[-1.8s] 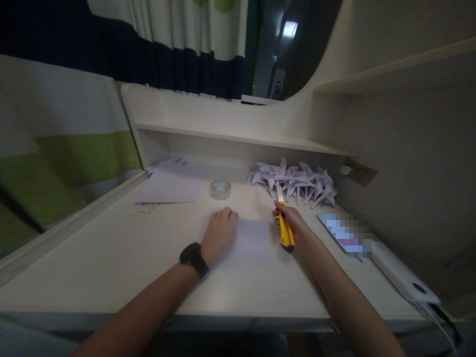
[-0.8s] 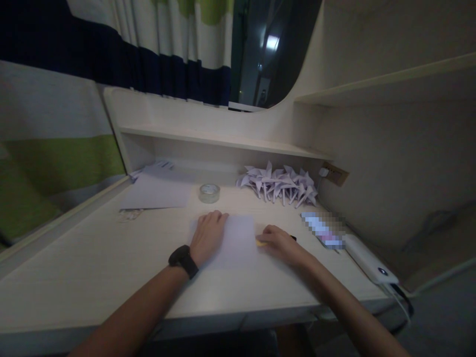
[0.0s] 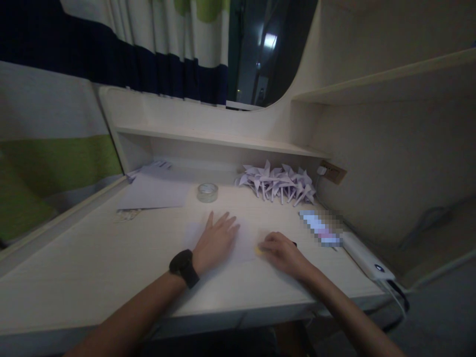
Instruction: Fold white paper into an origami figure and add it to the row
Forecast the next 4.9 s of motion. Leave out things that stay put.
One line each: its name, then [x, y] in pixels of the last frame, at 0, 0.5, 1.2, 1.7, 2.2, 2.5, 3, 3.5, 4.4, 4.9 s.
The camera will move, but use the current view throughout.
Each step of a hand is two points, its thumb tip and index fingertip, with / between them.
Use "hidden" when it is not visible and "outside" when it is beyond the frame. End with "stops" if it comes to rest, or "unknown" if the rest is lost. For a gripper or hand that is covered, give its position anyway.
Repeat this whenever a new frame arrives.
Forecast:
yellow utility knife: [261, 249] [263, 254] [264, 258] [263, 259] [263, 260] [263, 259] [262, 261] [262, 262] [262, 265] [264, 265]
left hand: [234, 237]/[241, 228] [250, 254]/[257, 244] [251, 255]/[258, 245] [251, 255]/[257, 244] [242, 251]/[248, 238] [232, 252]/[237, 237] unknown
right hand: [263, 253]/[258, 249] [266, 257]/[261, 253] [264, 262]/[260, 257] [263, 262]/[260, 259] [264, 262]/[259, 259] [262, 262]/[259, 260] [263, 264]/[258, 261] [263, 265]/[258, 263] [263, 268]/[259, 267] [264, 270]/[260, 267]

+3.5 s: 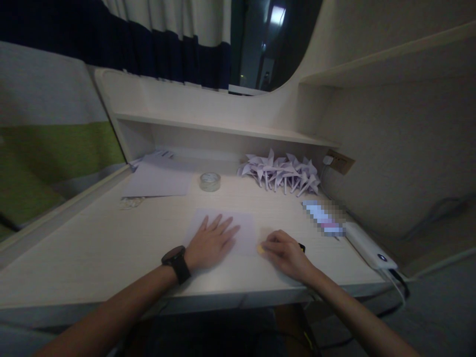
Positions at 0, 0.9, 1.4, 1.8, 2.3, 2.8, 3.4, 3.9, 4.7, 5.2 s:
yellow utility knife: [264, 249] [264, 252] [266, 252] [265, 252] [262, 243] [257, 251] [263, 246] [288, 234] [273, 235] [265, 241]
white paper sheet: [222, 233] [224, 234] [226, 234] [226, 234] [226, 234] [226, 234] [225, 234] [228, 234] [233, 230] [231, 230]
right hand: [265, 252]/[260, 250] [265, 255]/[261, 254] [266, 256]/[262, 254] [264, 257]/[261, 252] [263, 246]/[257, 241] [258, 255]/[253, 254] [265, 248]/[260, 248] [289, 236]/[283, 236] [259, 237]/[253, 239] [261, 246]/[258, 246]

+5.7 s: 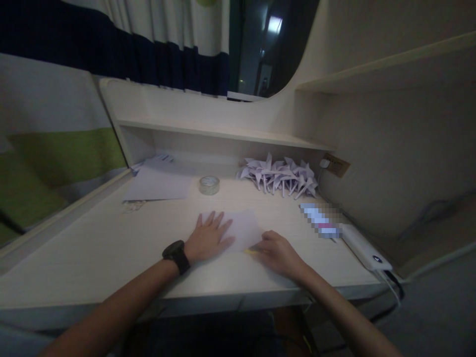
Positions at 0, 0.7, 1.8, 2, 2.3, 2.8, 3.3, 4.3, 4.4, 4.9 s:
yellow utility knife: [254, 251] [252, 252] [249, 256] [250, 256] [249, 256] [248, 258] stops
left hand: [232, 239]/[232, 221] [235, 245]/[235, 223] [235, 246]/[243, 232] unknown
right hand: [255, 254]/[254, 253] [254, 253]/[253, 255] [254, 258]/[245, 255] [254, 259]/[244, 254] [254, 259]/[244, 255] [255, 260]/[245, 259] [257, 263]/[245, 260] stops

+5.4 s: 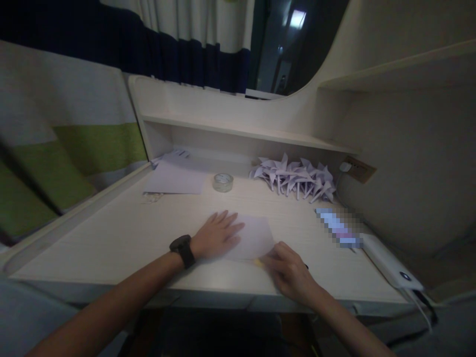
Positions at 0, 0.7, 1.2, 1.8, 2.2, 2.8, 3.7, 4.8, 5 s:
yellow utility knife: [263, 263] [263, 263] [275, 264] [278, 244] [271, 247] [254, 251] [245, 256] stops
white paper sheet: [240, 238] [236, 244] [234, 249] [248, 230] [239, 231] [237, 230] [233, 234] stops
left hand: [238, 238]/[244, 224] [232, 222]/[242, 212] [233, 218]/[242, 213] [246, 203]/[251, 202] [241, 216]/[246, 202] [231, 240]/[239, 227] [232, 246]/[240, 230] [230, 241]/[238, 228] [230, 241]/[237, 228]
right hand: [272, 265]/[258, 263] [267, 270]/[257, 265] [269, 267]/[264, 272] [265, 245]/[257, 239] [257, 247]/[252, 248] [248, 252]/[241, 249] [244, 259]/[238, 255] stops

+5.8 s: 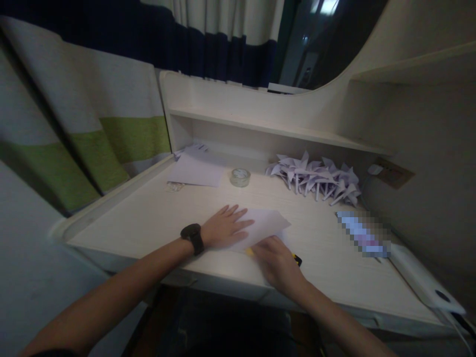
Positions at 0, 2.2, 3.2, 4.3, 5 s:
yellow utility knife: [257, 253] [353, 252] [353, 246] stops
white paper sheet: [248, 228] [211, 222] [196, 216] [263, 216] [269, 219]
left hand: [247, 236]/[254, 222] [193, 235]/[216, 235] [187, 207]/[188, 211] [248, 190]/[246, 192] [247, 193]/[246, 196]
right hand: [258, 255]/[248, 249] [317, 232]/[310, 226] [266, 214]/[261, 217] [274, 212]/[269, 211] [278, 211]/[273, 207]

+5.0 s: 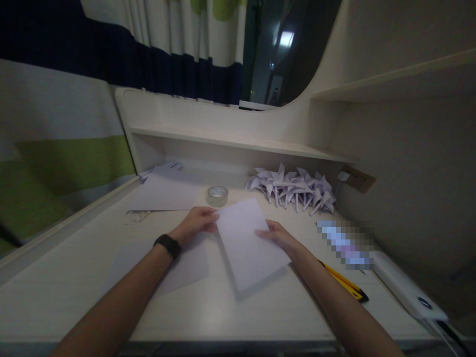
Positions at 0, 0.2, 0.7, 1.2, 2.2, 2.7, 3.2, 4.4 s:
white paper sheet: [249, 243] [251, 237] [247, 242] [245, 247] [248, 263] [248, 255] [248, 254] [251, 257]
left hand: [222, 216]/[222, 219] [221, 217]/[220, 221] [219, 216]/[220, 216] [218, 211]/[215, 206] [245, 240]/[242, 235] [241, 232]/[248, 220] [241, 230]/[246, 218] [243, 235]/[252, 225]
right hand: [258, 234]/[253, 228] [259, 234]/[253, 227] [259, 236]/[250, 222] [256, 240]/[247, 225] [249, 231]/[251, 218] [245, 225]/[246, 219] [249, 221]/[250, 216] [262, 210]/[264, 215]

